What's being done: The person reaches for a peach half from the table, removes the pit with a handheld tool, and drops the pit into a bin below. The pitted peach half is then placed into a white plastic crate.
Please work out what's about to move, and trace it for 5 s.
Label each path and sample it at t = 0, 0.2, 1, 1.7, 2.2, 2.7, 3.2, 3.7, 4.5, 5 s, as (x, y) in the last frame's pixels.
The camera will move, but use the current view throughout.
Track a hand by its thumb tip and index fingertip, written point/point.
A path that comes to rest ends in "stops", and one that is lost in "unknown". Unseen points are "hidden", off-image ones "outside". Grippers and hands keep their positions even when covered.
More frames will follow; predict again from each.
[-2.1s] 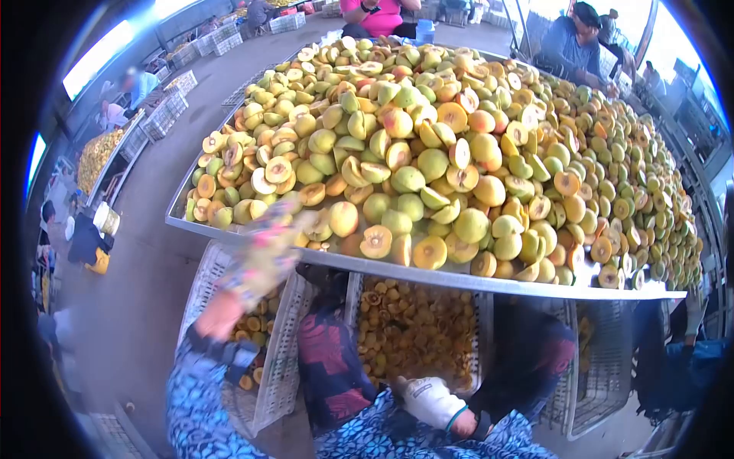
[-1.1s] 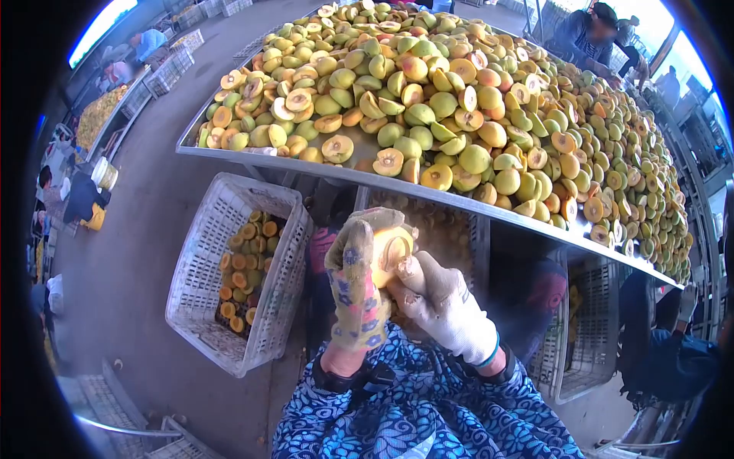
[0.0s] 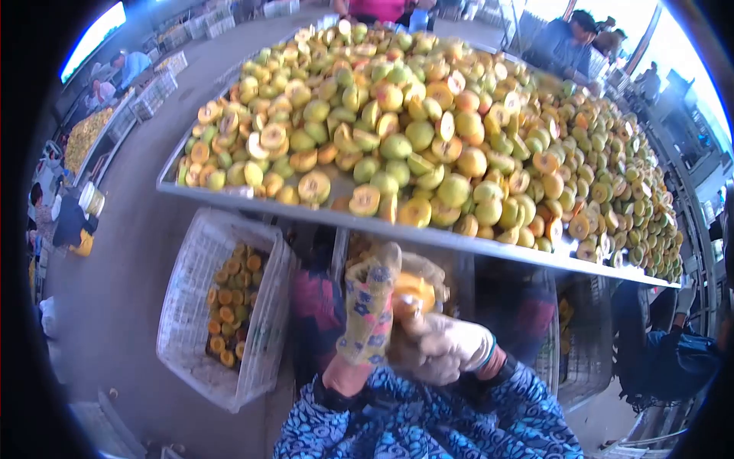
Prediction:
metal pitting tool: (409, 306) (418, 292) (387, 347) (456, 278) (446, 270) (403, 306) (427, 291) (424, 290) (418, 288) (411, 320)
yellow peach half: (412, 295) (400, 262) hidden hidden hidden hidden hidden hidden hidden hidden
yellow peach half: (314, 187) (314, 187) (314, 187) (338, 227) (375, 286) (397, 296) (394, 299) (396, 308) (401, 325) (383, 316)
left hand: (390, 250)/(421, 278) (382, 216)/(408, 236) (293, 178)/(282, 162) (433, 257)/(430, 237) (324, 257)/(370, 249) (367, 279)/(387, 264) (373, 278)/(395, 272) (396, 295)/(394, 299) (394, 309)/(406, 298) (356, 290)/(382, 286)
right hand: (414, 343)/(410, 352) (424, 339)/(423, 342) (396, 367)/(406, 356) (435, 309)/(434, 302) (430, 305)/(432, 295) (401, 333)/(413, 323) (415, 324)/(418, 310) (406, 349)/(409, 327) (414, 315)/(415, 303) (407, 350)/(419, 340)

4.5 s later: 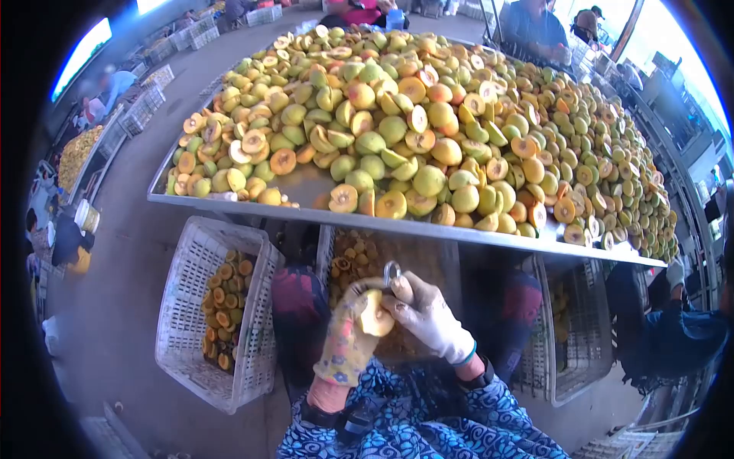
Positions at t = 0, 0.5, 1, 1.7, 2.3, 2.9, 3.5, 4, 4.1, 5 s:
metal pitting tool: (392, 277) (384, 308) (373, 312) (370, 324) (365, 331) (366, 334) (367, 336) (390, 307) (389, 306) (344, 336)
yellow peach half: (375, 313) (354, 304) (365, 309) (373, 303) (292, 291) (233, 278) hidden hidden hidden hidden
yellow peach half: (343, 199) (343, 199) (343, 199) (343, 199) (343, 199) (343, 199) (348, 198) (306, 283) (312, 301) (331, 332)
left hand: (366, 298)/(380, 286) (326, 279)/(354, 276) (346, 289)/(366, 284) (361, 296)/(378, 289) (377, 314)/(383, 311) (224, 259)/(235, 254) (346, 203)/(339, 185) (258, 253)/(313, 250) (258, 272)/(317, 270) (301, 324)/(335, 306)
right hand: (389, 304)/(390, 293) (381, 338)/(394, 328) (371, 332)/(379, 319) (367, 342)/(362, 329) (367, 349)/(378, 362) (400, 335)/(399, 329) (373, 350)/(379, 338) (383, 333)/(389, 327) (377, 336)/(379, 332) (344, 359)/(357, 347)

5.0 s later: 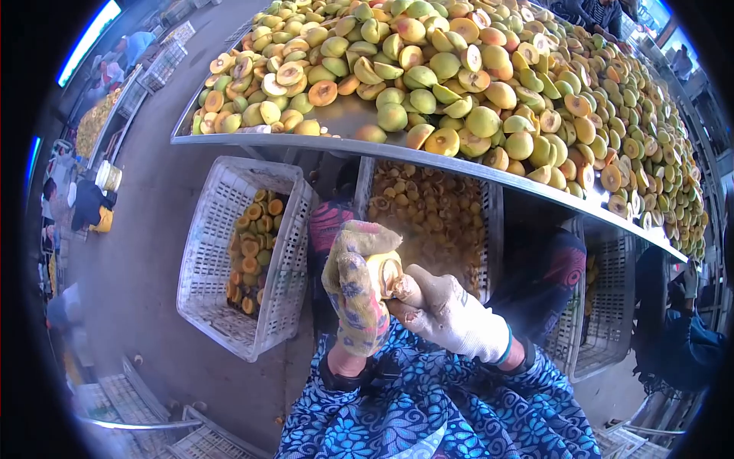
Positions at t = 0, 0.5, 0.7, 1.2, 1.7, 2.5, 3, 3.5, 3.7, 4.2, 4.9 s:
metal pitting tool: (392, 279) (402, 269) (407, 268) (412, 265) (402, 277) (404, 240) (428, 240) (446, 241) (442, 242) (400, 250) (413, 258)
yellow peach half: (383, 273) (405, 260) (406, 257) (427, 243) (423, 242) (382, 217) hidden hidden hidden hidden hidden
green peach half: (392, 117) (392, 117) (392, 117) (392, 117) (392, 117) (392, 117) (392, 117) (381, 90) (359, 154) (397, 239) (407, 246)
left hand: (349, 262)/(388, 243) (383, 231)/(403, 239) (374, 228)/(402, 232) (421, 223)/(423, 224) (404, 203)/(431, 233) (342, 163)/(380, 192) (288, 134)/(285, 108) (372, 76)/(381, 74) (323, 106)/(371, 107) (356, 206)/(404, 206) (390, 213)/(421, 222)
right hand: (391, 306)/(405, 293) (405, 288)/(414, 275) (406, 285)/(414, 275) (413, 285)/(409, 276) (410, 294)/(406, 295) (427, 272)/(422, 278) (415, 307)/(414, 298) (446, 273)/(451, 264) (443, 271)/(451, 265) (403, 287)/(417, 263) (426, 282)/(427, 260)

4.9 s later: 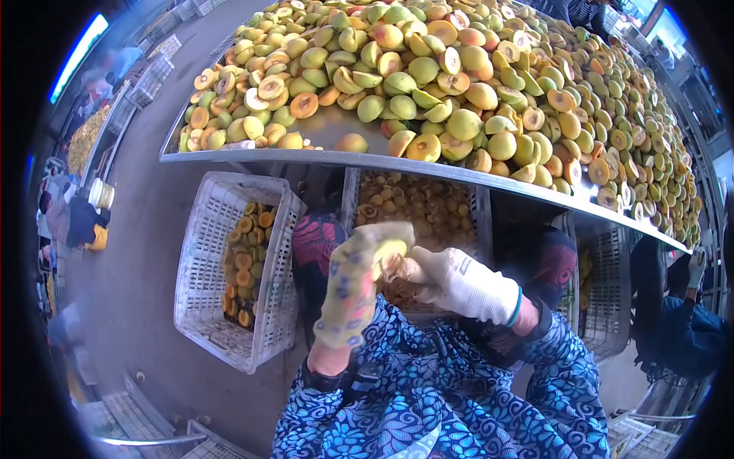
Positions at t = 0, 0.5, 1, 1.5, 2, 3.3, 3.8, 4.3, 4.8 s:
metal pitting tool: (396, 267) (398, 277) (385, 277) (370, 274) (408, 202) (401, 254) (392, 278) (416, 269) (415, 259)
green peach half: (388, 256) (396, 261) (374, 259) (365, 255) (278, 211) hidden hidden hidden hidden
red-green peach half: (351, 145) (351, 145) (351, 145) (351, 145) (351, 145) (382, 231) (386, 268) (409, 261) hidden
left hand: (367, 226)/(401, 232) (371, 230)/(407, 245) (341, 227)/(389, 238) (347, 226)/(387, 250) (242, 181)/(281, 186) (375, 215)/(376, 192) (350, 236)/(402, 243) (400, 210)/(436, 239) (230, 183)/(222, 165)
right hand: (410, 290)/(410, 269) (405, 304)/(401, 293) (387, 304)/(376, 286) (377, 294)/(382, 314) (395, 249)/(404, 254) (398, 289)/(413, 276) (394, 306)/(396, 285) (423, 306)/(425, 312) (423, 293)/(430, 283)

